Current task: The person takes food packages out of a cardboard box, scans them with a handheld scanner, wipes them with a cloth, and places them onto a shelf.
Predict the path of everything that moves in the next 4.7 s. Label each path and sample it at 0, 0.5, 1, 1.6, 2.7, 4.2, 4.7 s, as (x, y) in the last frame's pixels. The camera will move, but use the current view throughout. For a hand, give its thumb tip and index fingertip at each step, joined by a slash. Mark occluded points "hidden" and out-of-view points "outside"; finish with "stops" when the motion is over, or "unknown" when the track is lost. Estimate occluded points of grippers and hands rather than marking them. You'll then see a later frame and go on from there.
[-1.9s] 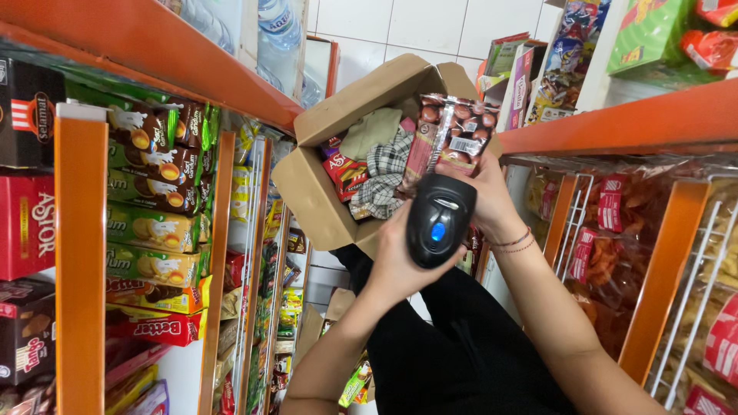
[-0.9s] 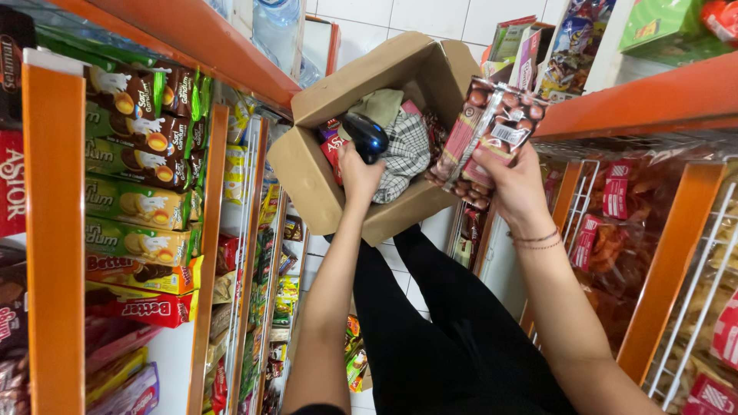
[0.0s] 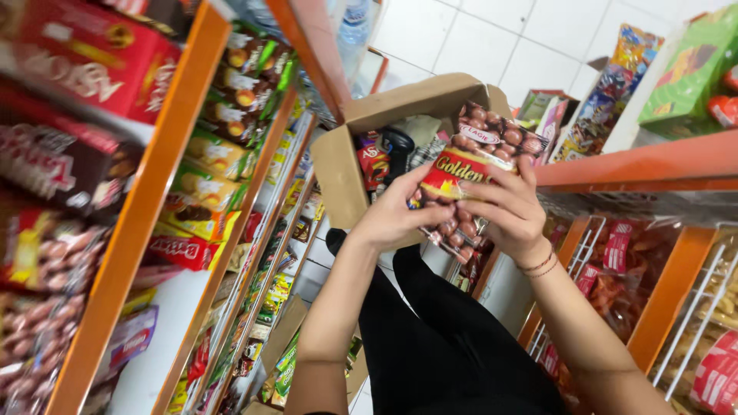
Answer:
Golden City chocolate balls bag: (473, 176) (315, 237) (87, 296) (13, 264) (7, 273) outside outside
left hand: (449, 213)/(456, 173) (326, 288)/(268, 243) (169, 338)/(67, 333) (56, 273)/outside (50, 286)/(38, 291) (73, 284)/(11, 283) (296, 228)/(281, 208)
right hand: (482, 197)/(464, 199) (336, 238)/(328, 189) (170, 287)/(130, 229) (66, 215)/(37, 189) (62, 235)/(34, 227) (62, 229)/(8, 201) (343, 167)/(340, 140)

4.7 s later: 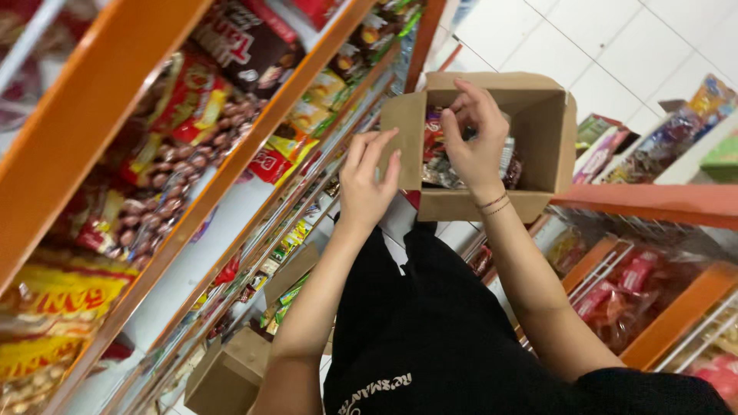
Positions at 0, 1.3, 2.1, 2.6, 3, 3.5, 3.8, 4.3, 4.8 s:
Golden City chocolate balls bag: hidden (533, 159) (523, 141) (455, 166) (337, 179) (191, 208) (162, 192) (161, 189) (172, 179)
left hand: (396, 154)/(392, 130) (498, 166)/(496, 165) (517, 132)/(512, 110) (451, 143)/(448, 136) (298, 194)/(251, 168) (239, 249)/(179, 238) (190, 230)/(132, 220) (181, 211)/(126, 209) (179, 208)/(145, 195)
right hand: (447, 111)/(457, 82) (553, 165)/(558, 156) (513, 174)/(515, 151) (438, 198)/(453, 163) (343, 215)/(343, 185) (259, 225)/(236, 181) (222, 196)/(197, 158) (206, 175)/(182, 156) (215, 161)/(202, 150)

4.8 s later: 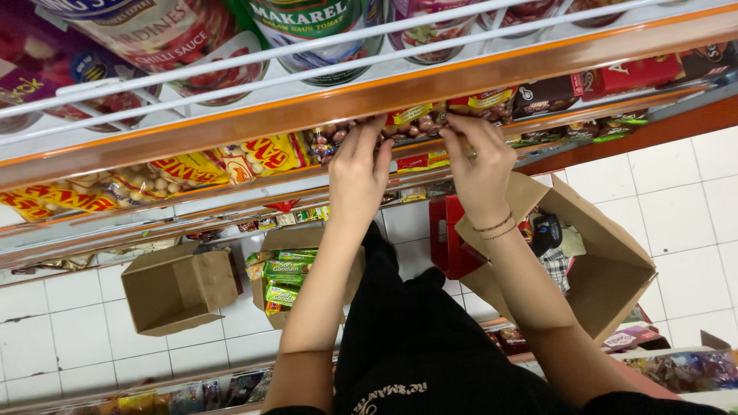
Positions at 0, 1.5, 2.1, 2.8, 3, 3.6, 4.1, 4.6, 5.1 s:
Golden City chocolate balls bag: (413, 120) (437, 126) stops
Golden City chocolate balls bag: hidden hidden hidden hidden (558, 310) (601, 307) (611, 335) (600, 336) (618, 297)
pale green cloth: (572, 241) (572, 241) (572, 241) (572, 241) (572, 241) (572, 241) (549, 247) (585, 257) (672, 350)
left hand: (387, 142)/(383, 115) (495, 205)/(504, 195) (590, 290)/(594, 286) (553, 299)/(550, 298) (564, 297)/(564, 296) (577, 294)/(580, 295) (550, 265)/(548, 245) (577, 258)/(576, 257) (632, 389)/(686, 360)
right hand: (446, 132)/(451, 119) (546, 214)/(554, 208) (646, 333)/(655, 332) (618, 333)/(623, 332) (618, 333)/(623, 331) (615, 316)/(608, 305) (603, 329)/(617, 327) (625, 348)/(621, 343) (634, 348)/(625, 316)

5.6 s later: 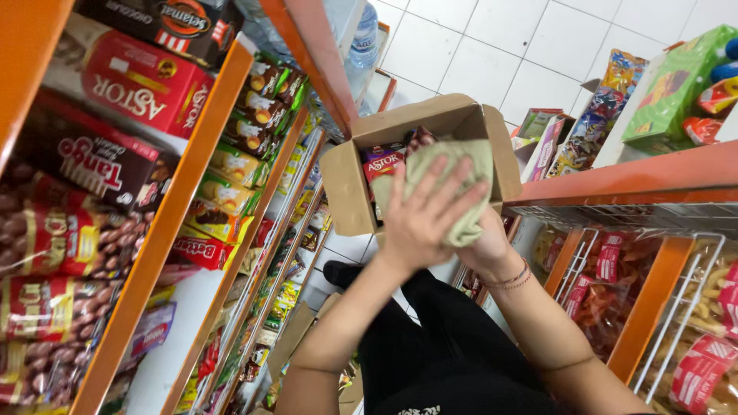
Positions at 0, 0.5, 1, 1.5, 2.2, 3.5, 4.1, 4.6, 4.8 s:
Golden City chocolate balls bag: (422, 141) (425, 169) (420, 170) (442, 177) (457, 214) (534, 193) (550, 192) (506, 165) (489, 192)
pale green cloth: (452, 184) (391, 225) (394, 245) (424, 261) (417, 185) (403, 161) stops
black and white checkered cloth: (449, 159) (449, 159) (449, 159) (449, 159) (449, 159) (452, 174) (515, 174) (471, 203) (446, 197)
left hand: (471, 223)/(471, 173) (420, 246)/(413, 216) (395, 216)/(377, 205) (418, 274)/(435, 258) (424, 202)/(407, 149) (446, 190)/(456, 176) (512, 226)/(527, 186) (486, 230)/(497, 206) (470, 231)/(460, 185)
right hand: (469, 189)/(440, 175) (478, 151)/(424, 132) (452, 152)/(440, 115) (466, 147)/(447, 143) (475, 198)/(436, 183) (577, 193)/(554, 176) (551, 184)/(517, 173) (534, 179)/(489, 169) (517, 176)/(474, 170)

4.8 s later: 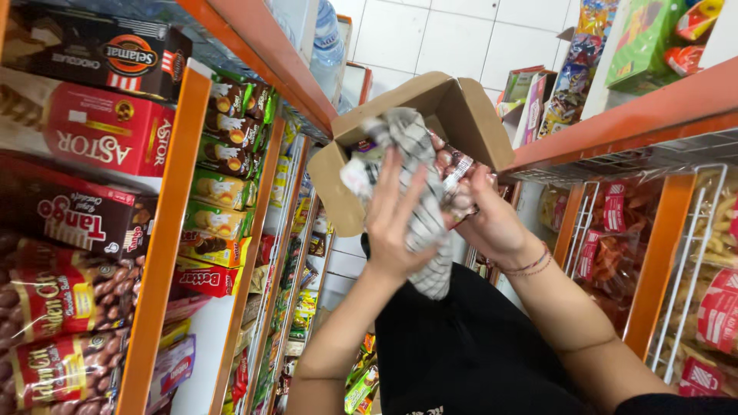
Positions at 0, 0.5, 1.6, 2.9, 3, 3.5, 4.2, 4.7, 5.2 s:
black handheld barcode scanner: (396, 136) (396, 136) (396, 136) (396, 136) (398, 139) (405, 133) (446, 167) (400, 145) (379, 140)
Golden City chocolate balls bag: (457, 182) (430, 166) (435, 189) (532, 149) (525, 157) (485, 116) (488, 109) (491, 116) (485, 130)
black and white checkered cloth: (407, 196) (376, 259) (380, 177) (423, 159) stops
left hand: (442, 229)/(422, 180) (336, 216)/(374, 183) (433, 201)/(410, 145) (421, 149)/(398, 137) (413, 153)/(392, 150) (417, 155)/(403, 143) (459, 196)/(446, 171) (406, 167)/(387, 145) (426, 149)/(416, 133)
right hand: (485, 159)/(436, 160) (459, 164)/(429, 121) (442, 182)/(414, 180) (538, 145)/(502, 143) (526, 143)/(486, 141) (482, 131)/(487, 105) (473, 125)/(497, 94) (474, 135)/(498, 103) (476, 149)/(497, 120)

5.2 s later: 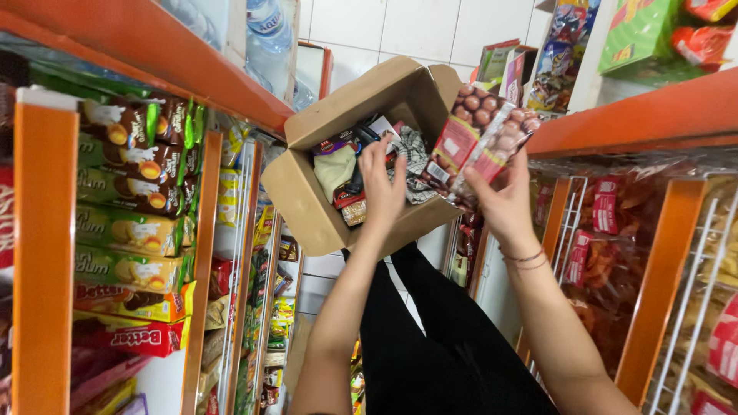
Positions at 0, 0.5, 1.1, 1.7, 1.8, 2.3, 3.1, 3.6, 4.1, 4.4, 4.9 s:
Golden City chocolate balls bag: (479, 144) (326, 254) outside outside outside outside outside outside outside outside hidden
left hand: (402, 159)/(388, 139) (363, 283)/(297, 238) outside outside outside outside outside outside outside (96, 413)/outside (324, 231)/(318, 218)
right hand: (466, 170)/(494, 130) (393, 272)/(392, 206) outside outside outside outside outside outside outside (99, 365)/(34, 360) (374, 194)/(373, 173)

